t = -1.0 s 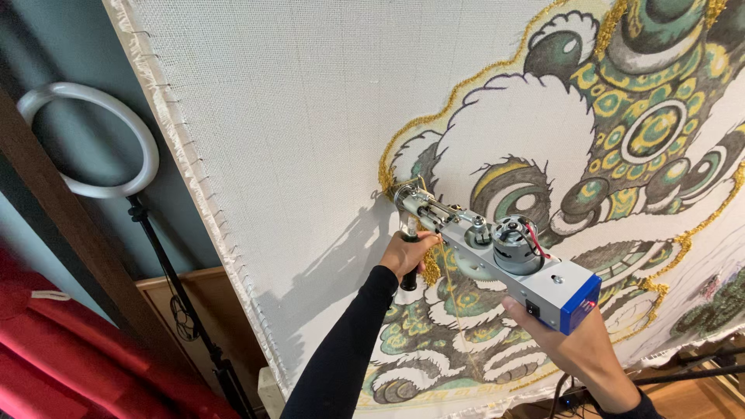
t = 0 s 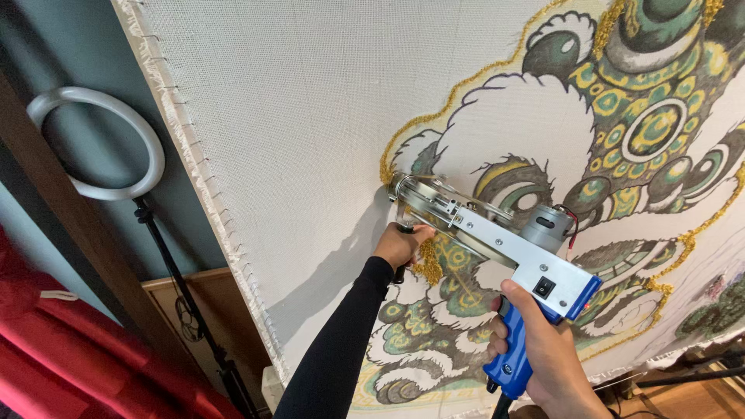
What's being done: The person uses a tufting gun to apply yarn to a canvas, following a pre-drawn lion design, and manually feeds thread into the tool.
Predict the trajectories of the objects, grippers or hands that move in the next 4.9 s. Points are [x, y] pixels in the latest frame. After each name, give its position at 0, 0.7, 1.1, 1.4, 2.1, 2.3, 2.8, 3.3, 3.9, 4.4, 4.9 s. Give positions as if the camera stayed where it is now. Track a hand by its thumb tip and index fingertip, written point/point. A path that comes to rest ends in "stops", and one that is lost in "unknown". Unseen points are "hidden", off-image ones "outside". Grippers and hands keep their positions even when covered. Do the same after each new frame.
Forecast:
silver and blue tufting gun: [506, 254] [503, 259] [552, 274] [573, 293] [555, 297] [550, 293] [515, 264] [487, 274] [498, 261] [493, 258] [492, 260]
left hand: [431, 230]/[425, 234] [433, 234]/[425, 232] [460, 248]/[458, 247] [476, 259]/[475, 261] [466, 271]/[465, 279] [465, 268]/[463, 276] [447, 246]/[442, 256] [426, 241]/[425, 247] [428, 236]/[406, 242] [428, 233]/[428, 237] [429, 230]/[425, 241]
right hand: [508, 286]/[497, 308] [508, 297]/[488, 312] [579, 325]/[549, 333] [608, 347]/[583, 329] [575, 342]/[553, 347] [575, 336]/[553, 336] [525, 310]/[516, 315] [490, 322]/[503, 304] [495, 308]/[504, 318] [498, 306]/[508, 290] [497, 305]/[510, 284]

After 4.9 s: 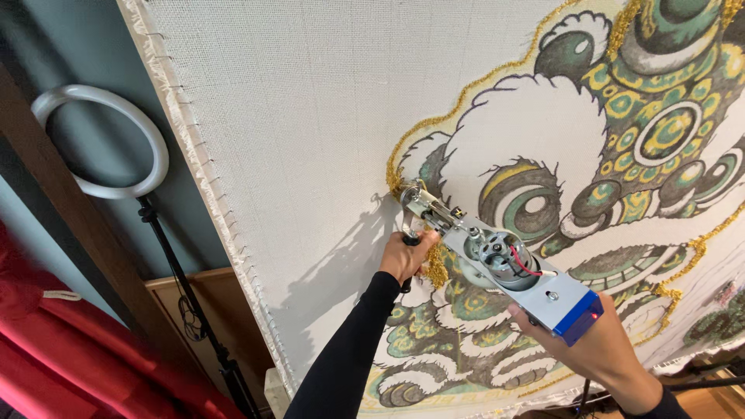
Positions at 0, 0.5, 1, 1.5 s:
silver and blue tufting gun: [501, 265] [511, 268] [511, 265] [517, 261]
right hand: [507, 311]/[520, 290] [512, 316]/[524, 317] [513, 307]/[510, 317] [519, 305]/[509, 318]

